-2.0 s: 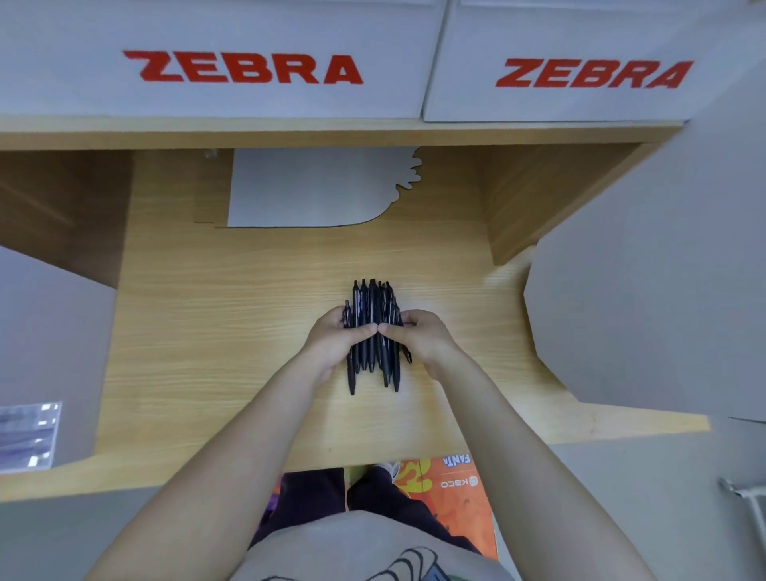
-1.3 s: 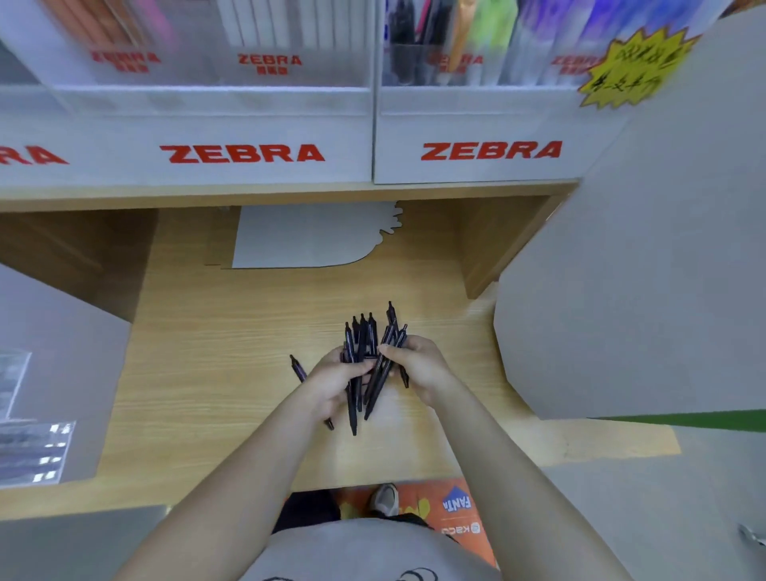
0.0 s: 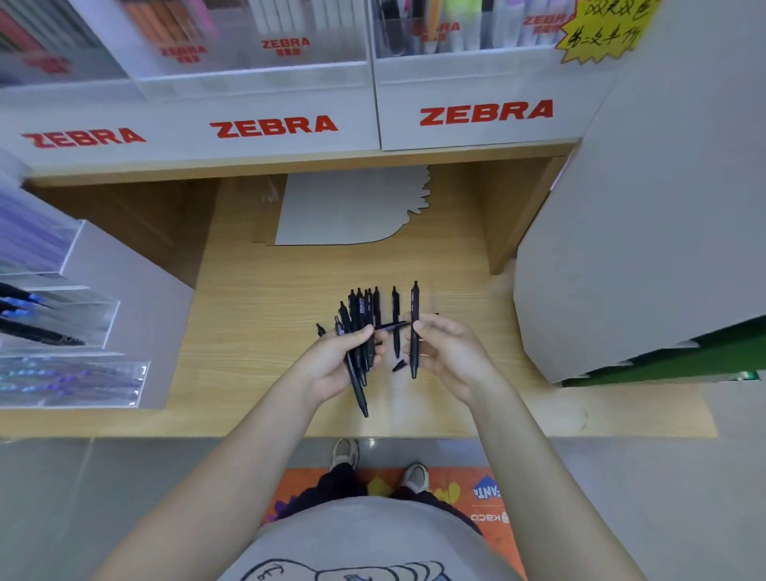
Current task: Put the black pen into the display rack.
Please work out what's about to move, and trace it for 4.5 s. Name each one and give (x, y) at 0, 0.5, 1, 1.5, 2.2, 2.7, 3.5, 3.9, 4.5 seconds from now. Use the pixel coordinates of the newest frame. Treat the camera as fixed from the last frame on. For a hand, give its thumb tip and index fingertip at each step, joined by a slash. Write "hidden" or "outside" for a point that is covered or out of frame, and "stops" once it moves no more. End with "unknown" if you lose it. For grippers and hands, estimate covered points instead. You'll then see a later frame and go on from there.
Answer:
bunch of black pens: (357, 341) (283, 365) outside outside outside outside outside outside outside
left hand: (376, 333)/(385, 336) (296, 365)/(307, 351) outside outside outside outside outside outside outside
right hand: (415, 326)/(404, 323) (296, 357)/(300, 356) outside outside outside outside outside outside outside

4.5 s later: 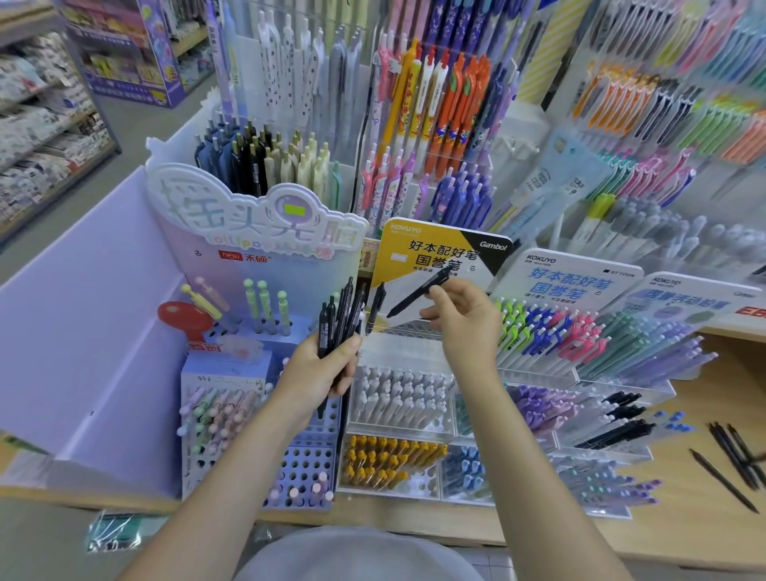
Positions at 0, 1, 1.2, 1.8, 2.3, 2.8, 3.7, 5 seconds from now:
bunch of black pens: (336, 337) (356, 346) (361, 347) (346, 354) (340, 349) (345, 348) (353, 345) (377, 354)
black pen: hidden (380, 329) (396, 329) (438, 303) (405, 306) hidden hidden hidden
left hand: (358, 336)/(351, 357) (381, 343)/(386, 335) (388, 340)/(392, 338) (377, 334)/(386, 327) (368, 336)/(378, 329) (374, 338)/(381, 330) (380, 331)/(391, 330) (388, 334)/(402, 341)
right hand: (436, 289)/(435, 284) (390, 302)/(389, 310) (411, 301)/(405, 316) (457, 298)/(454, 283) (417, 301)/(411, 301) (404, 306)/(400, 311) (433, 300)/(428, 286) (469, 297)/(468, 287)

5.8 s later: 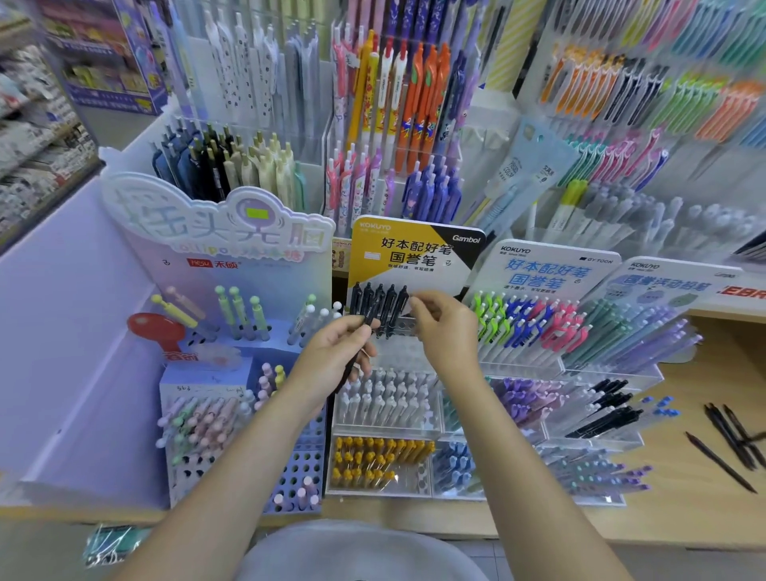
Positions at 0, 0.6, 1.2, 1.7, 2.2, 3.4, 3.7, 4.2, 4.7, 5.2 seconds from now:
bunch of black pens: (733, 436) (733, 436) (733, 436) (733, 436) (733, 436) (747, 440) (744, 438) (741, 438) (749, 442) outside
black pen: hidden (435, 309) (410, 310) (403, 309) hidden hidden hidden hidden hidden hidden
left hand: (366, 329)/(378, 323) (402, 332)/(397, 304) (390, 336)/(381, 282) (396, 333)/(386, 279) (667, 553)/(652, 512) (755, 446)/(720, 418) (746, 436)/(720, 406) (746, 434)/(736, 423) (751, 438)/(759, 431) outside
right hand: (415, 299)/(411, 300) (457, 301)/(449, 292) (421, 299)/(421, 295) (453, 335)/(456, 317) outside/(741, 553) outside (762, 433)/(754, 417) (752, 436)/(751, 429) (761, 440)/(752, 434) outside

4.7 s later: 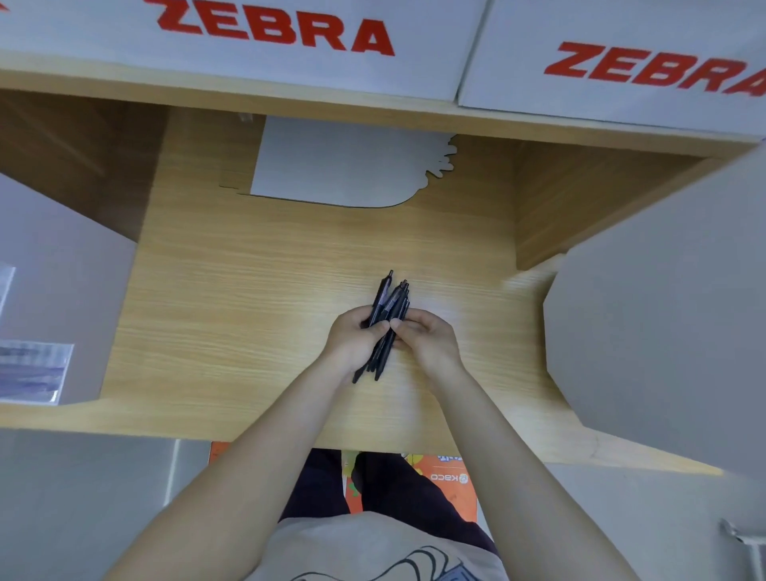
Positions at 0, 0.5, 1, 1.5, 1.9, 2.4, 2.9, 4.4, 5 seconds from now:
bunch of black pens: (384, 325) (403, 333) (403, 378) (217, 446) outside outside outside outside outside
black pen: hidden hidden (452, 351) (278, 407) outside outside outside outside hidden
left hand: (386, 320)/(395, 312) (428, 332)/(429, 318) (440, 403)/(430, 385) (248, 489)/(237, 462) outside outside outside outside outside
right hand: (393, 323)/(395, 315) (424, 319)/(429, 331) (486, 301)/(479, 315) (304, 384)/(315, 405) outside outside outside outside outside

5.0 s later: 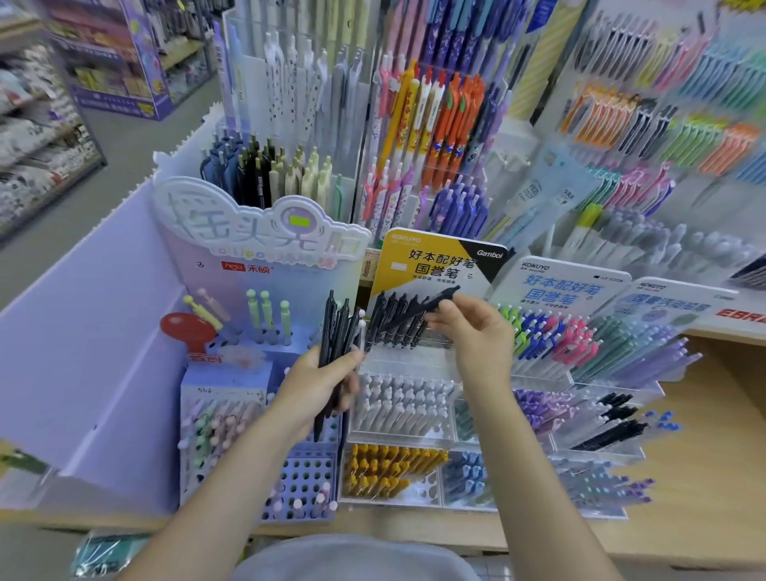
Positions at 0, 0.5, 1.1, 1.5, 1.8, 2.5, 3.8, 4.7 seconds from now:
bunch of black pens: (335, 357) (339, 359) (347, 361) (350, 356) (348, 350) (377, 349) (375, 340) (385, 340)
black pen: (421, 308) (393, 320) hidden hidden hidden hidden hidden hidden
black pen: hidden hidden (394, 346) (423, 315) (402, 324) hidden hidden hidden
left hand: (360, 350)/(356, 358) (356, 354)/(369, 343) (379, 348)/(386, 345) (365, 347)/(377, 348) (363, 341)/(377, 339) (392, 359)/(400, 361) (383, 349)/(393, 345) (396, 344)/(405, 343)
right hand: (444, 305)/(443, 300) (401, 313)/(402, 310) (419, 312)/(413, 322) (437, 305)/(430, 301) (412, 313)/(412, 319) (409, 329)/(410, 337) (432, 307)/(430, 315) (424, 315)/(420, 319)

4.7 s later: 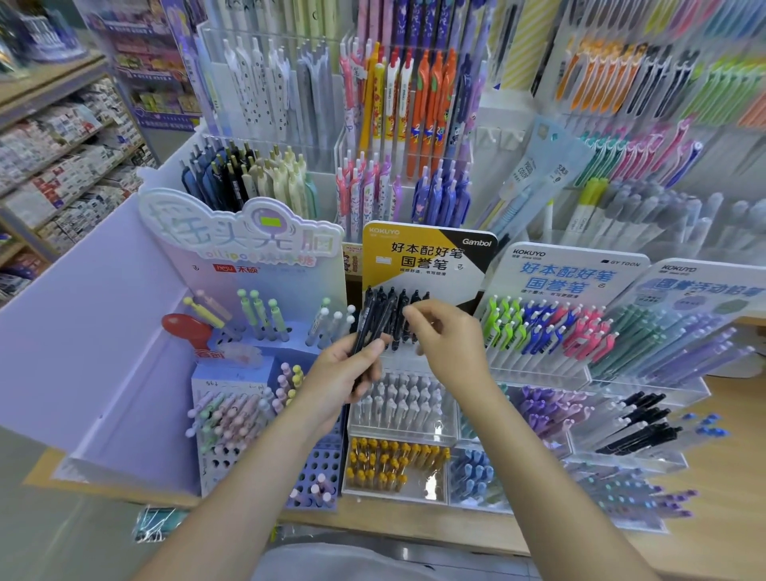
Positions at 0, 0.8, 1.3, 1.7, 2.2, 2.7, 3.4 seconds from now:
black pen: hidden (440, 317) (424, 311) (417, 319) hidden hidden hidden
black pen: hidden hidden hidden hidden (401, 332) (449, 312) (421, 322)
left hand: (379, 340)/(390, 338) (374, 342)/(390, 346) (369, 333)/(383, 341) (370, 330)/(381, 335) (400, 333)/(414, 338) (401, 328)/(390, 280) (401, 336)/(386, 280)
right hand: (407, 310)/(405, 313) (459, 310)/(463, 305) (433, 301)/(433, 294) (415, 316)/(420, 318) (423, 319)/(418, 313) (471, 304)/(473, 299) (430, 319)/(433, 314)

